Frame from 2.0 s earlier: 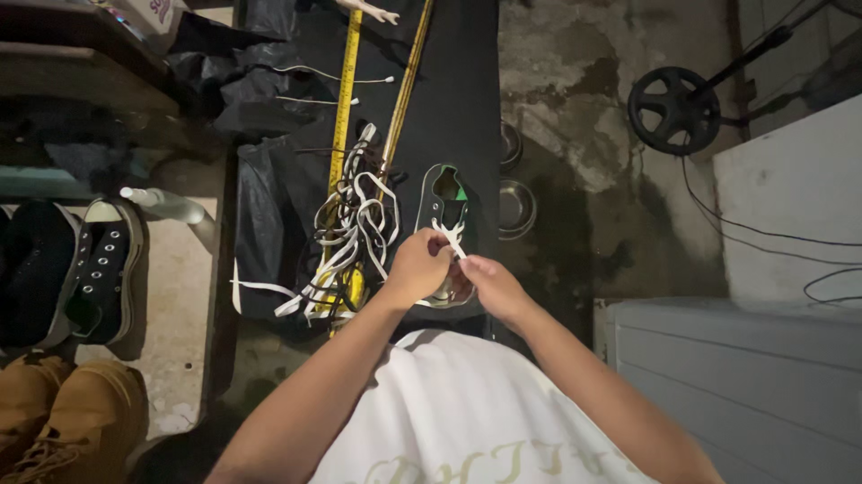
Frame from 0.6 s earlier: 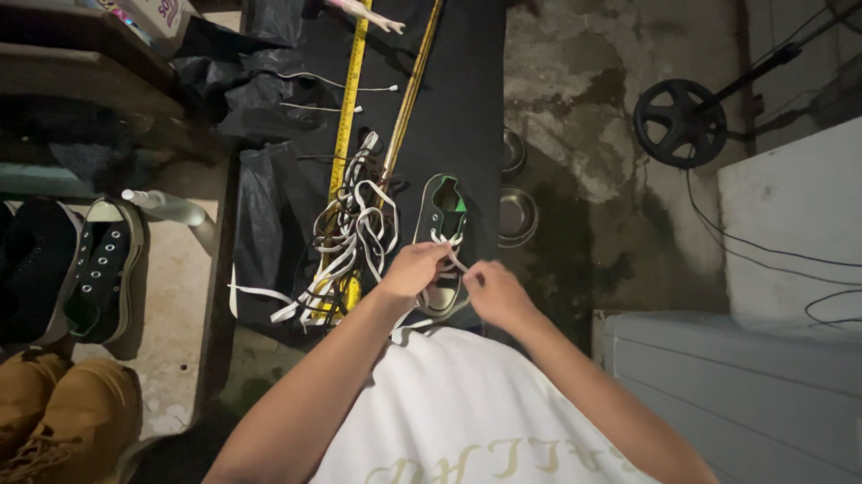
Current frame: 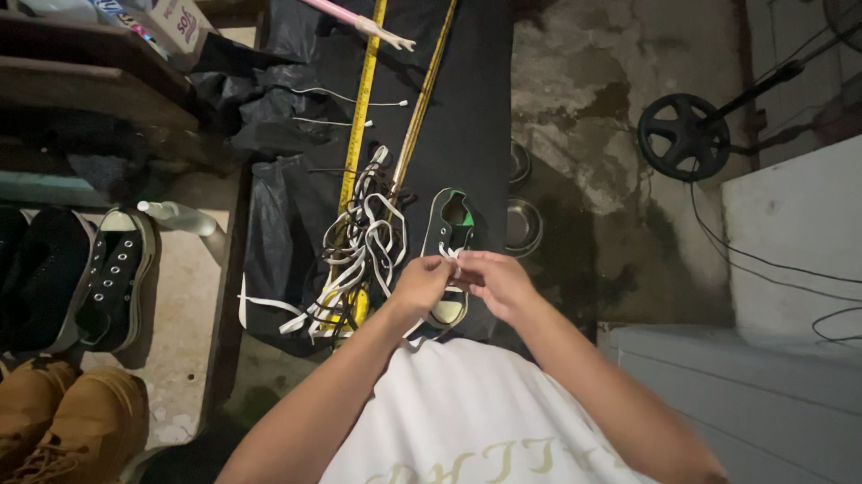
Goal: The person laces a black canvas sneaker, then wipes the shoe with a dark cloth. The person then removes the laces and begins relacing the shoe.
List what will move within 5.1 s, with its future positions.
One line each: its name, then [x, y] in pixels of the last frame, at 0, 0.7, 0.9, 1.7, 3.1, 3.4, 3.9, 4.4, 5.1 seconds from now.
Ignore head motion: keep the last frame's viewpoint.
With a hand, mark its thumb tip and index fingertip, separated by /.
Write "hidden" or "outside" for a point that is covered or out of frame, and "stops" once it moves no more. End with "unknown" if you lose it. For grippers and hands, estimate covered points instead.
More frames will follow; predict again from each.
white shoelace: [451, 259] [459, 268] [460, 266] [474, 255] [440, 249] [437, 250] [437, 246] [437, 247] [444, 239]
left hand: [450, 263]/[458, 276] [459, 252]/[460, 261] [454, 254]/[455, 259] [484, 255]/[486, 255] [400, 236]/[390, 242] [422, 244]/[414, 239] [406, 234]/[403, 242] [405, 232]/[399, 244] [440, 211]/[447, 229]
right hand: [465, 260]/[460, 258] [464, 261]/[469, 253] [467, 253]/[472, 247] [482, 260]/[482, 247] [536, 273]/[537, 264] [451, 256]/[462, 241] [466, 253]/[470, 251] [474, 254]/[475, 258] [468, 217]/[457, 224]

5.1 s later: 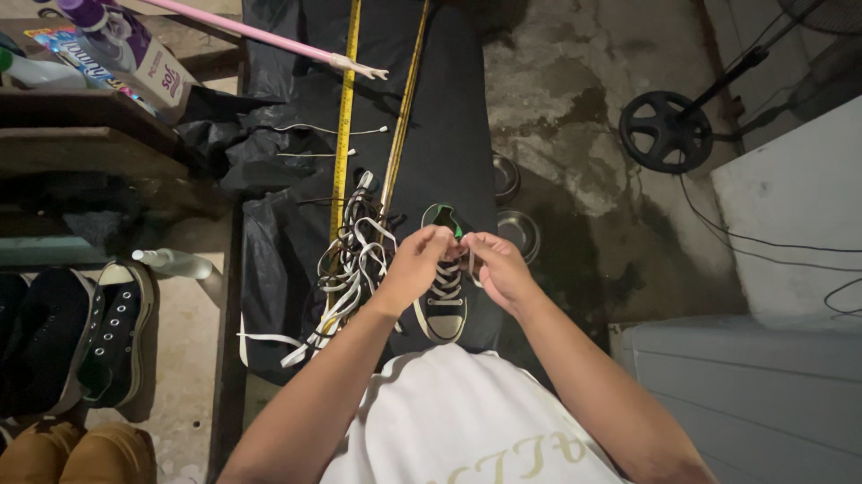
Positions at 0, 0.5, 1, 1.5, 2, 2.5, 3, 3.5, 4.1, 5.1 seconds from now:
left hand: [445, 232]/[453, 250] [451, 242]/[461, 243] [451, 250]/[455, 248] [454, 251]/[455, 241] [455, 254]/[458, 248] [446, 251]/[445, 250] [452, 247]/[449, 243] [453, 247]/[447, 246] [448, 247]/[450, 250] [416, 250]/[413, 249]
right hand: [473, 236]/[463, 244] [466, 242]/[455, 236] [462, 251]/[458, 238] [459, 255]/[453, 248] [464, 244]/[455, 247] [459, 265]/[457, 247] [464, 257]/[463, 259] [463, 252]/[463, 258] [460, 262]/[462, 274] [501, 270]/[504, 269]

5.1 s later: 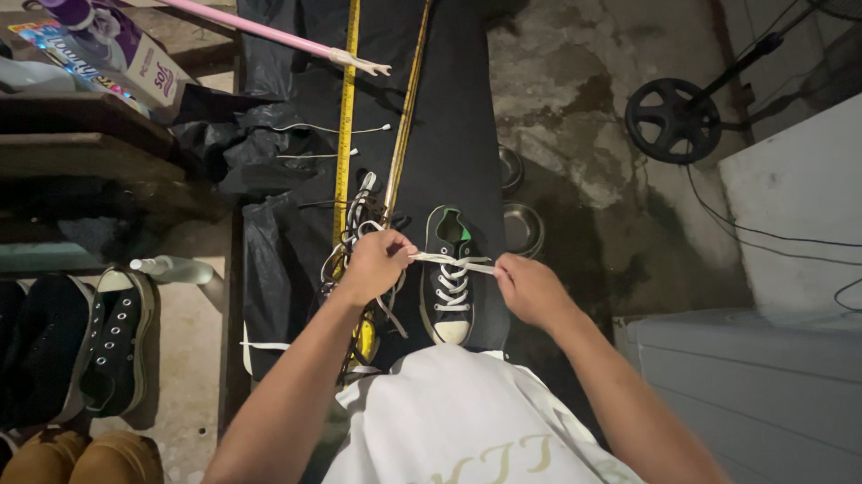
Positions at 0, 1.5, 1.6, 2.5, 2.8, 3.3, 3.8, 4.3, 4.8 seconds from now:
white shoelace: [453, 266] [457, 265] [456, 264] [454, 271] [449, 279] [448, 291] [448, 291] [450, 287] [458, 288]
left hand: [411, 253]/[408, 252] [438, 269]/[428, 267] [445, 276]/[429, 264] [413, 270]/[417, 269] [413, 280]/[405, 285] [444, 280]/[452, 243] [451, 259]/[445, 258] [454, 264]/[449, 262] [453, 256]/[448, 261]
right hand: [498, 273]/[500, 272] [488, 270]/[485, 269] [486, 266]/[488, 270] [485, 248]/[484, 268] [486, 261]/[478, 275] [465, 287]/[467, 254] [476, 251]/[468, 245] [472, 257]/[465, 234] [450, 294]/[472, 254]

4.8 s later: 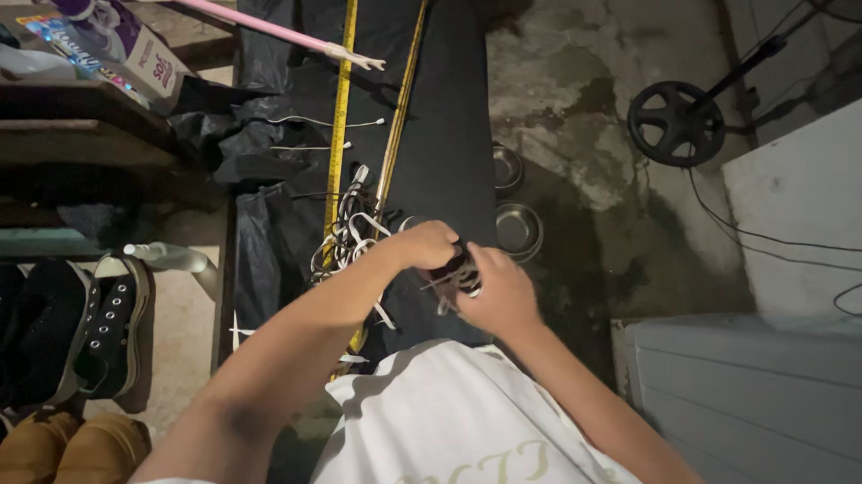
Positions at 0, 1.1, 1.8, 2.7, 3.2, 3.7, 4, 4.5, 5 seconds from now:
black canvas sneaker with white toe cap: [454, 273] [358, 260] [1, 415] outside [230, 334] [274, 316] [306, 323] [411, 291] [429, 294]
white shoelace: [458, 278] [338, 260] outside outside [224, 332] [273, 321] [317, 320] [420, 283] [435, 286]
dark gray cloth: [92, 223] [92, 223] [73, 250] outside [215, 256] [433, 226] [384, 245] [471, 228] [499, 241]
left hand: [455, 250]/[450, 256] [305, 287]/[343, 270] outside/[29, 407] outside/[32, 371] [239, 355]/[267, 357] [259, 340]/[301, 331] [304, 337]/[341, 337] [407, 305]/[436, 307] [442, 311]/[451, 337]
right hand: [451, 285]/[474, 247] [403, 264]/[400, 257] [95, 249]/[104, 218] outside [244, 245]/[248, 216] [477, 208]/[466, 197] [376, 257]/[398, 226] [496, 217]/[507, 218] [527, 229]/[531, 224]

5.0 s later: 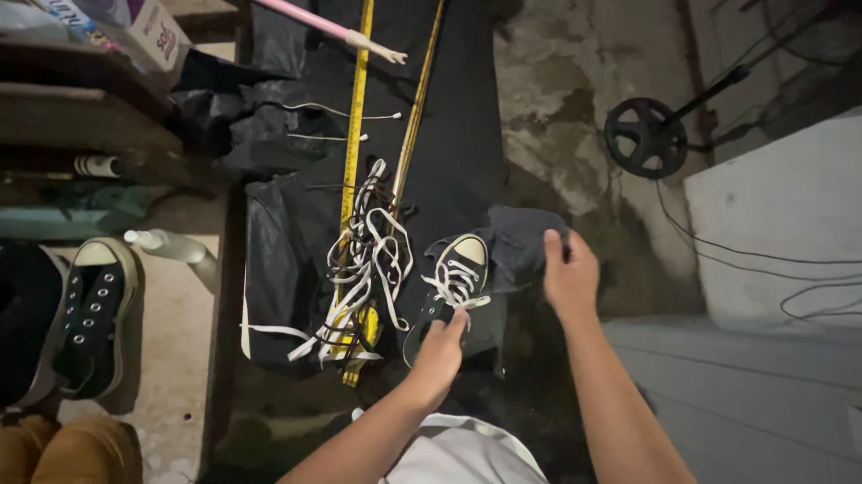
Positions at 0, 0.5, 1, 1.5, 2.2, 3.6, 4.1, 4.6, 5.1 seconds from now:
black canvas sneaker with white toe cap: [448, 293] [457, 296] [456, 292] [456, 292] [473, 282] stops
white shoelace: [454, 285] [458, 287] [479, 275] stops
dark gray cloth: [523, 243] [575, 262] [584, 297] [542, 333] [491, 244] [497, 253] [492, 245] stops
left hand: [458, 311]/[463, 336] [473, 347]/[433, 320] [547, 286]/[546, 273] [546, 297]/[547, 291] [450, 328]/[440, 283] [447, 322]/[447, 274] stops
right hand: [550, 232]/[551, 227] [617, 239]/[620, 250] [591, 266]/[589, 277] [544, 313]/[527, 300] [484, 252]/[487, 226] [484, 233]/[485, 227] [473, 242]/[493, 228] [463, 248]/[492, 230] [464, 245]/[489, 230]

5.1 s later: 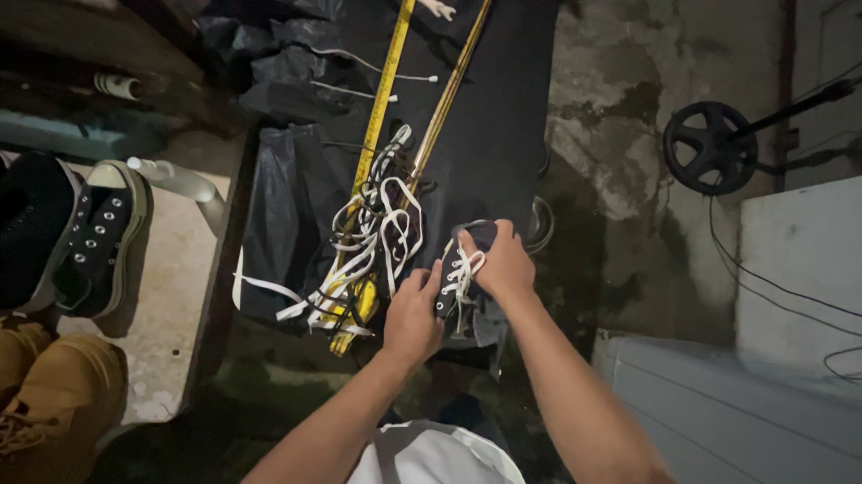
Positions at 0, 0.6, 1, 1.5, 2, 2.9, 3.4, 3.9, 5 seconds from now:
black canvas sneaker with white toe cap: [457, 278] [458, 279] [457, 284] [474, 268] [477, 282] [451, 273] [453, 271] [448, 277] [457, 269]
white shoelace: [463, 273] [463, 273] [463, 273] [485, 293] hidden hidden hidden hidden hidden
dark gray cloth: [481, 245] [506, 273] [501, 272] [517, 248] [524, 249] [483, 233] [474, 256] [487, 233] [465, 279]
left hand: [430, 316]/[440, 262] [427, 319]/[438, 265] [425, 320]/[438, 268] [461, 320]/[471, 270] [473, 328]/[449, 300] [450, 303]/[441, 294] [452, 307]/[442, 297] [454, 315]/[447, 308] [452, 309]/[447, 303]
right hand: [465, 235]/[498, 224] [509, 247]/[510, 231] [513, 229]/[513, 229] [490, 250]/[498, 247] [503, 246]/[500, 255] [479, 244]/[488, 239] [465, 265]/[472, 264] [481, 245]/[486, 243] [466, 277]/[469, 272]

